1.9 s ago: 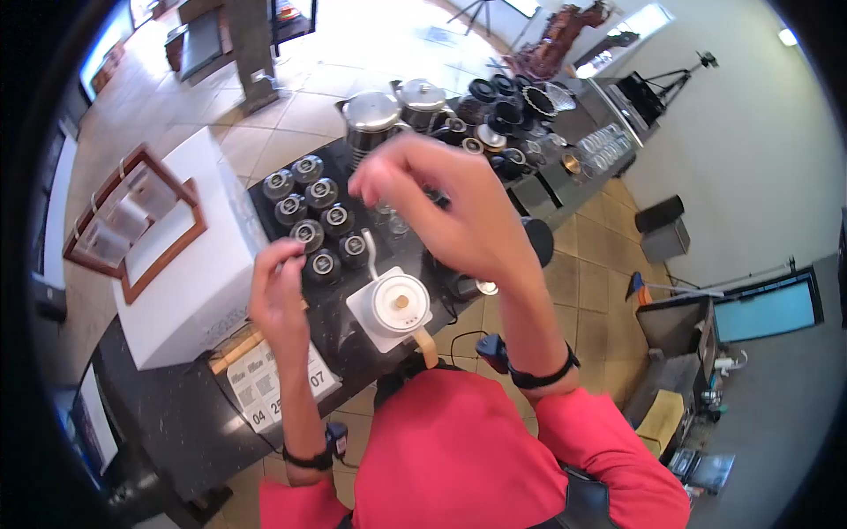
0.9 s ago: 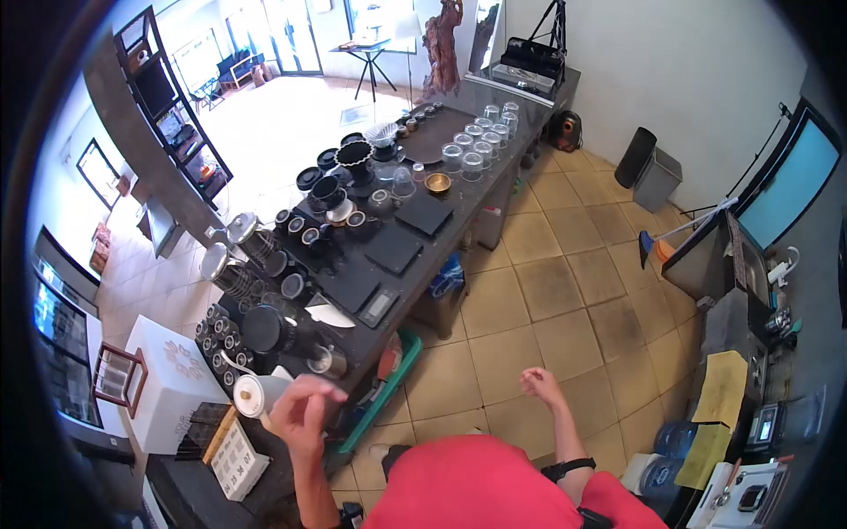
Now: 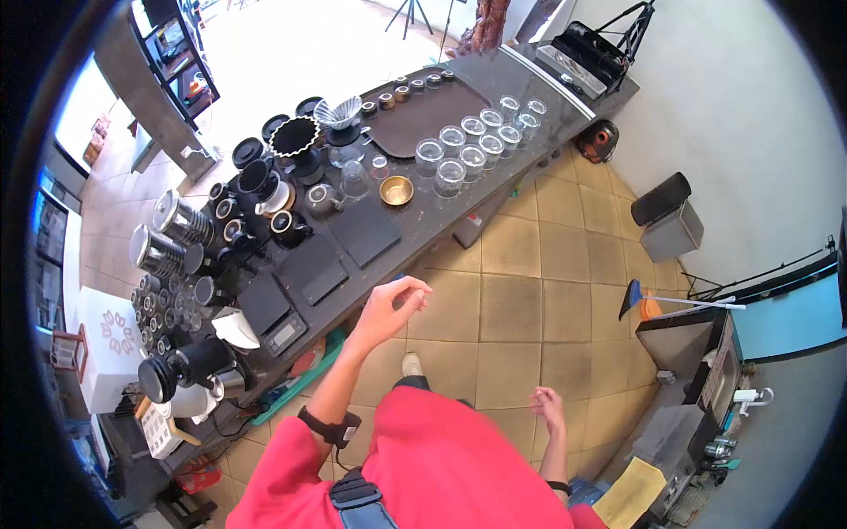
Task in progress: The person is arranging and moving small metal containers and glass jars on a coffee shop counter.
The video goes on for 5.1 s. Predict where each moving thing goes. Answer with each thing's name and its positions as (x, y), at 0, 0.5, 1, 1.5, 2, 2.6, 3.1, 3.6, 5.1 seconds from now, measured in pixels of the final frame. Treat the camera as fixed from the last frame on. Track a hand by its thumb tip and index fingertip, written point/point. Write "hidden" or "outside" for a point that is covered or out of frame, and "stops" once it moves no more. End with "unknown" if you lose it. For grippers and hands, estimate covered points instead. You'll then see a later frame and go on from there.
clear drinking glass: (429, 155) (429, 155) (429, 155) (429, 155) (431, 152) (431, 150) (433, 150) (426, 137) (387, 108)
clear drinking glass: (451, 140) (451, 140) (451, 140) (451, 140) (448, 141) (439, 116) (426, 121) (426, 120) (412, 106)
left hand: (422, 291)/(428, 290) (461, 208)/(460, 203) (451, 173)/(446, 170) (442, 155)/(425, 137) (442, 158)/(423, 142) (442, 157)/(424, 142) (442, 157)/(425, 141) (437, 144)/(419, 131) (397, 114)/(381, 97)
right hand: (537, 391)/(533, 388) (554, 260)/(548, 259) (516, 185)/(510, 186) (458, 134)/(450, 121) (454, 148)/(438, 130) (446, 120)/(433, 104) (430, 128)/(415, 110) (430, 128)/(415, 108) (413, 109)/(403, 92)

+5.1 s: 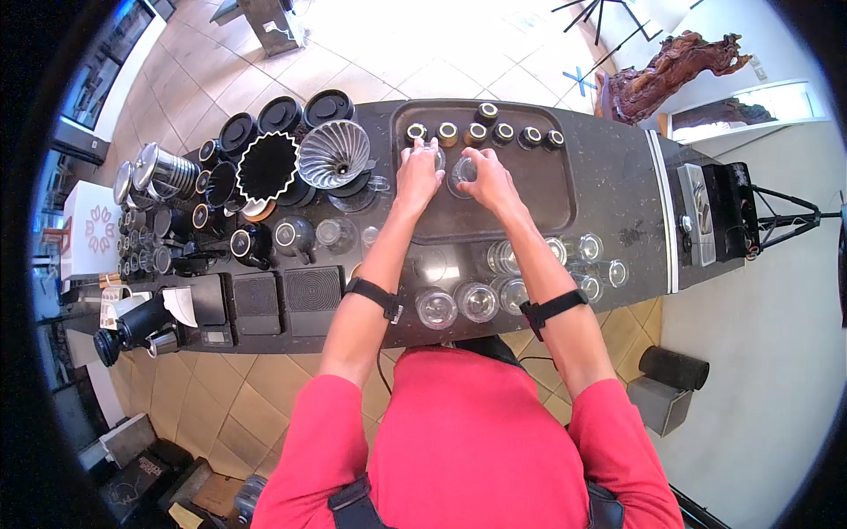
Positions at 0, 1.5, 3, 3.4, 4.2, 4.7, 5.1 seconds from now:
clear drinking glass: (435, 307) (435, 307) (441, 307) (435, 262) (432, 202) stops
clear drinking glass: (476, 300) (479, 300) (476, 216) (469, 208) (467, 200) stops
left hand: (440, 173)/(434, 135) (452, 207)/(441, 172) (447, 325)/(444, 283) (447, 275)/(423, 225) (442, 216)/(425, 178) (440, 211)/(419, 173) (448, 208)/(429, 178)
right hand: (461, 185)/(466, 147) (475, 310)/(469, 277) (476, 226)/(485, 187) (465, 219)/(475, 183) (459, 215)/(482, 186) (457, 211)/(481, 182) (471, 211)/(502, 178)

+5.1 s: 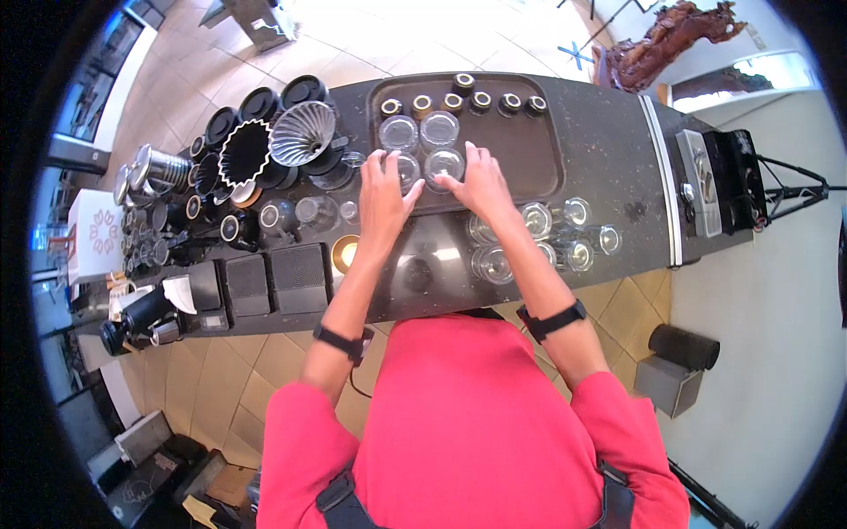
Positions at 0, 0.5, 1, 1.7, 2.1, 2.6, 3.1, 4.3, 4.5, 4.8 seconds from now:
clear drinking glass: (484, 225) (484, 225) (491, 221) (494, 220) (493, 220) (500, 216) (480, 143) (479, 127) stops
clear drinking glass: (533, 220) (533, 220) (532, 219) (532, 207) (517, 145) (508, 132) stops
left hand: (417, 176)/(394, 147) (509, 263)/(505, 231) (506, 241)/(504, 202) (503, 239)/(500, 210) (502, 239)/(500, 203) (508, 238)/(508, 195) (491, 162)/(487, 123) (484, 142)/(488, 107) stops
right hand: (443, 178)/(474, 143) (545, 237)/(551, 216) (527, 225)/(522, 198) (529, 219)/(532, 188) (517, 154)/(522, 121) (504, 140)/(508, 103) (500, 138)/(505, 104) (508, 142)/(512, 107) stops

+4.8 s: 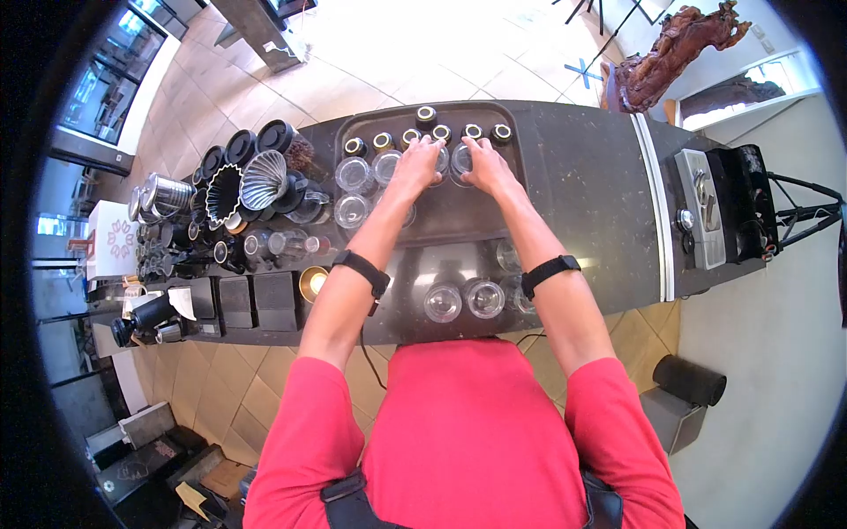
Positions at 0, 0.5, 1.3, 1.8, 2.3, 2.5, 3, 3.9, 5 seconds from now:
clear drinking glass: (442, 302) (442, 302) (433, 274) (439, 209) (438, 202) (438, 200) (436, 200) (436, 199) (444, 202)
clear drinking glass: (484, 298) (484, 298) (483, 296) (480, 291) (475, 215) (472, 206) (471, 198) (470, 196) (484, 202)
left hand: (435, 175)/(442, 138) (453, 299)/(459, 260) (436, 296)/(436, 249) (445, 226)/(445, 183) (444, 220)/(445, 180) (443, 217)/(444, 177) (445, 216)/(434, 174) (441, 213)/(430, 171) (481, 305)/(482, 284)
right hand: (464, 177)/(467, 135) (466, 253)/(471, 219) (477, 304)/(473, 283) (478, 298)/(473, 282) (473, 229)/(484, 190) (469, 221)/(477, 182) (465, 213)/(472, 177) (464, 212)/(472, 182) (558, 281)/(561, 260)

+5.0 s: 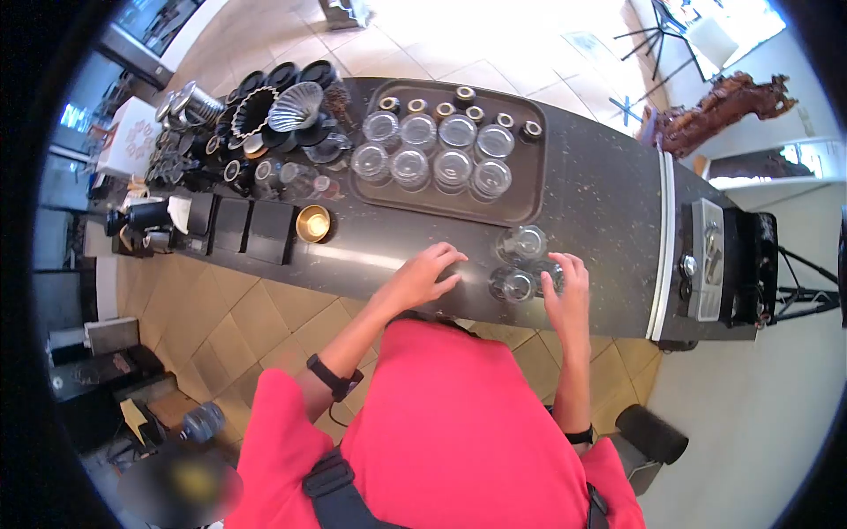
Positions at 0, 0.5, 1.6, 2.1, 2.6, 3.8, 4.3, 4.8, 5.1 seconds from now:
tall clear glass: (521, 245) (507, 238) (520, 151) (517, 141) stops
tall clear glass: (513, 284) (508, 281) (506, 283) (506, 282) (513, 227) (517, 174) stops
left hand: (461, 276)/(466, 256) (508, 305)/(516, 264) (501, 300)/(516, 262) (502, 300)/(516, 262) (523, 248)/(522, 203) (524, 190)/(527, 152) (524, 191)/(532, 152) (522, 196)/(536, 157) (510, 209)/(522, 173)
right hand: (544, 270)/(551, 250) (507, 248)/(519, 213) (515, 154)/(534, 131) (505, 145)/(527, 117) (558, 227)/(570, 210) (537, 288)/(565, 251) stops

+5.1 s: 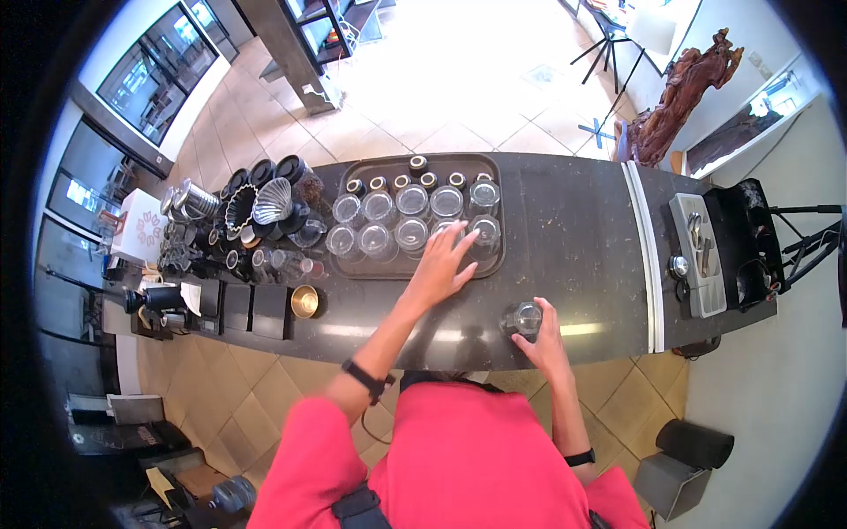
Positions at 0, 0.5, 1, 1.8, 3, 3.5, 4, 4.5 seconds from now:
left hand: (472, 263)/(476, 229) (370, 330)/(363, 308) (341, 375)/(341, 371) (267, 436)/(274, 437) (214, 314)/(216, 305) (241, 268)/(236, 245) (250, 269)/(245, 245) (251, 268)/(244, 246)
right hand: (517, 333)/(539, 296) (508, 328)/(538, 282) (461, 340)/(455, 334) (377, 421)/(376, 409) (257, 316)/(254, 302) (254, 275)/(246, 245) (265, 277)/(262, 244) (262, 275)/(259, 245)

